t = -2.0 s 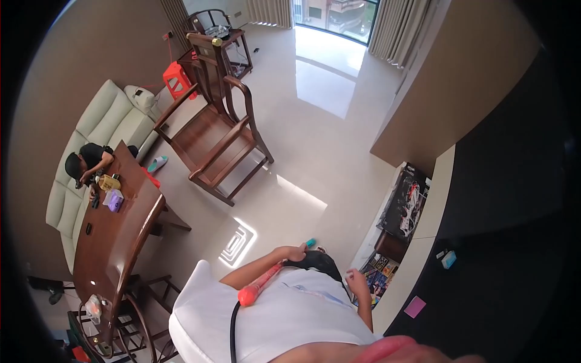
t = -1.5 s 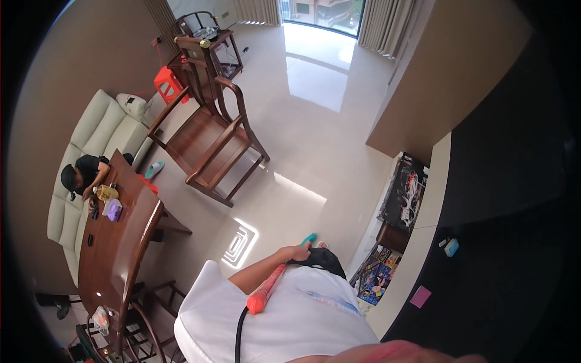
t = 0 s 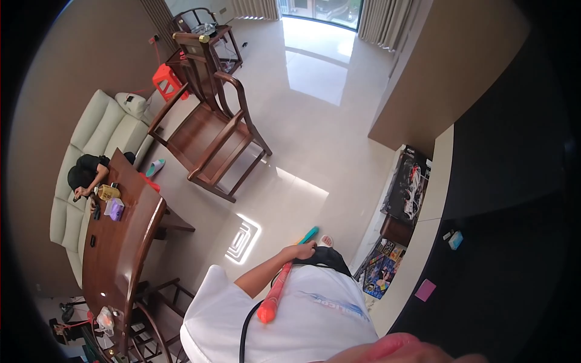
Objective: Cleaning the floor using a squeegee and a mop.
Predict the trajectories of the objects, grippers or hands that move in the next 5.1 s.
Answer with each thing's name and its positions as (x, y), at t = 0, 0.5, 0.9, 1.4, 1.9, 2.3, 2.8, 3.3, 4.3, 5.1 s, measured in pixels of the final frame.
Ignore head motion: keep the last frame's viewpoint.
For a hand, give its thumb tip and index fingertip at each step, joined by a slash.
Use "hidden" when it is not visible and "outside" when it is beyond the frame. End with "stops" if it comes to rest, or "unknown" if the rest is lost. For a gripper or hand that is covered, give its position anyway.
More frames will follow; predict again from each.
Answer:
broom with red handle and green-yellow head: (286, 270) (282, 265) (279, 252) (327, 239) (324, 255) (322, 221) (328, 173) (331, 130) (326, 50) (346, 27)
left hand: (313, 250)/(315, 246) (314, 250)/(316, 246) (295, 239)/(301, 241) (325, 241)/(336, 230) (331, 251)/(336, 243) (341, 228)/(340, 225) (341, 175)/(339, 172) (336, 143)/(335, 140) (341, 64)/(340, 65) (354, 41)/(353, 41)
right hand: (371, 309)/(369, 302) (410, 286)/(406, 279) (323, 261)/(328, 240) (333, 234)/(336, 235) (305, 268)/(317, 265) (324, 230)/(336, 240) (333, 169)/(337, 177) (322, 146)/(331, 148) (332, 40)/(336, 43) (347, 20)/(352, 21)

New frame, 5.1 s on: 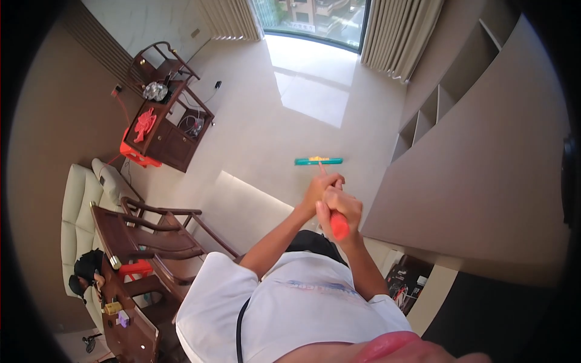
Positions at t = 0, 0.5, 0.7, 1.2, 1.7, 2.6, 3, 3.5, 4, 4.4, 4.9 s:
broom with red handle and green-yellow head: (326, 183) (311, 139) (305, 124) (297, 87) (296, 71) (288, 42) (289, 8) (299, 17) (317, 8) (319, 5) (323, 1)
left hand: (341, 191)/(340, 190) (324, 159)/(322, 158) (318, 139)/(316, 139) (319, 99)/(315, 98) (306, 90)/(305, 90) (294, 53)/(294, 54) (304, 20)/(303, 18) (307, 30)/(307, 30) (325, 16)/(324, 17) (332, 13)/(330, 13) (329, 8)/(331, 11)
right hand: (321, 205)/(330, 214) (301, 157)/(311, 162) (296, 131)/(303, 135) (286, 65)/(294, 72) (289, 87)/(295, 87) (282, 43)/(287, 42) outside (297, 7)/(300, 9) outside outside outside

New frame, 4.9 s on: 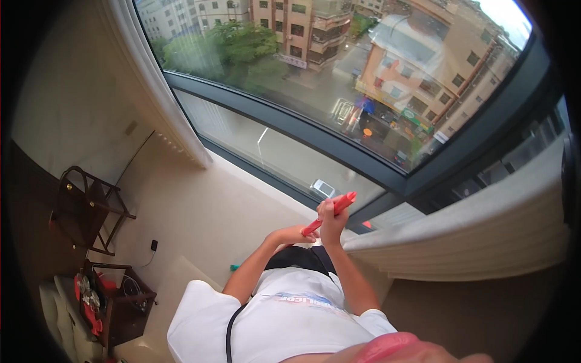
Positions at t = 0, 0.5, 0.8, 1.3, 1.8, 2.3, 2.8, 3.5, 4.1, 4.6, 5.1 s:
broom with red handle and green-yellow head: (304, 233) (289, 186) (272, 180) (271, 194) (267, 193) (267, 192) (265, 192) (262, 189) (255, 189) (256, 193) (256, 194)
left hand: (314, 241)/(316, 241) (291, 196)/(292, 197) (278, 185)/(280, 186) (277, 197)/(279, 203) (274, 194)/(276, 200) (274, 193)/(278, 197) (271, 195)/(275, 198) (270, 193)/(270, 198) (262, 192)/(265, 197) stops
right hand: (330, 198)/(330, 206) (298, 154)/(299, 156) (292, 181)/(290, 182) (292, 191)/(290, 194) (292, 190)/(287, 189) (305, 179)/(295, 181) (306, 172)/(301, 170) (428, 78)/(456, 40) (394, 48)/(415, 10) (399, 47)/(418, 18) (427, 32)/(439, 10)

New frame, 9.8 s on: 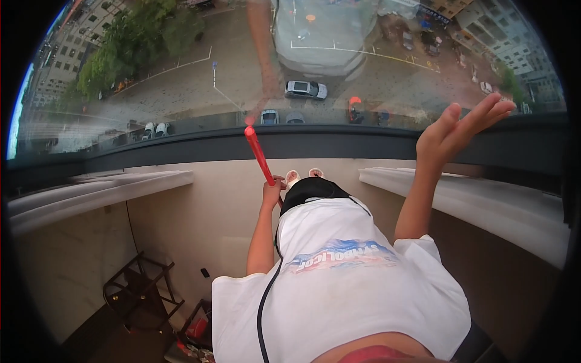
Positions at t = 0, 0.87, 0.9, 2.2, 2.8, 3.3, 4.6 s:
broom with red handle and green-yellow head: (271, 181) (270, 183) (270, 184) (274, 180) (268, 189) (249, 225) (238, 311)
left hand: (277, 180)/(283, 180) (277, 181)/(282, 181) (277, 181)/(282, 181) (279, 177)/(281, 176) (271, 183)/(270, 183) (259, 206)/(254, 205) (248, 285)/(247, 286)
right hand: (458, 104)/(498, 94) (453, 109)/(488, 100) (453, 109)/(488, 100) (316, 130)/(315, 113) (272, 156)/(265, 134) (192, 210)/(201, 209) (203, 342)/(202, 336)

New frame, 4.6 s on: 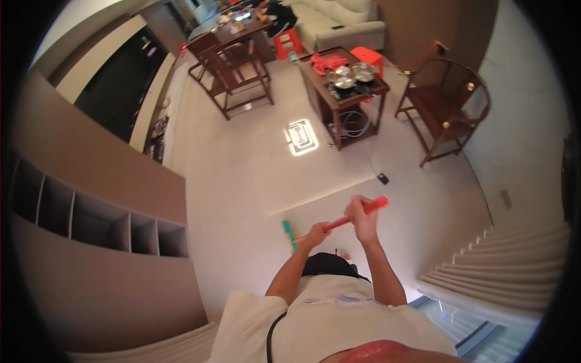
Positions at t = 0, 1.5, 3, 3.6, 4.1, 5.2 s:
broom with red handle and green-yellow head: (327, 228) (242, 165) (185, 123) (182, 101) (177, 91) (172, 71)
left hand: (329, 233)/(329, 232) (251, 183)/(252, 183) (196, 138)/(196, 139) (196, 112)/(198, 111) (189, 102)/(189, 99) (183, 77)/(183, 76)
right hand: (352, 197)/(354, 212) (240, 114)/(245, 118) (176, 94)/(180, 95) (172, 78)/(173, 81) (169, 72)/(170, 76) (166, 57)/(166, 60)

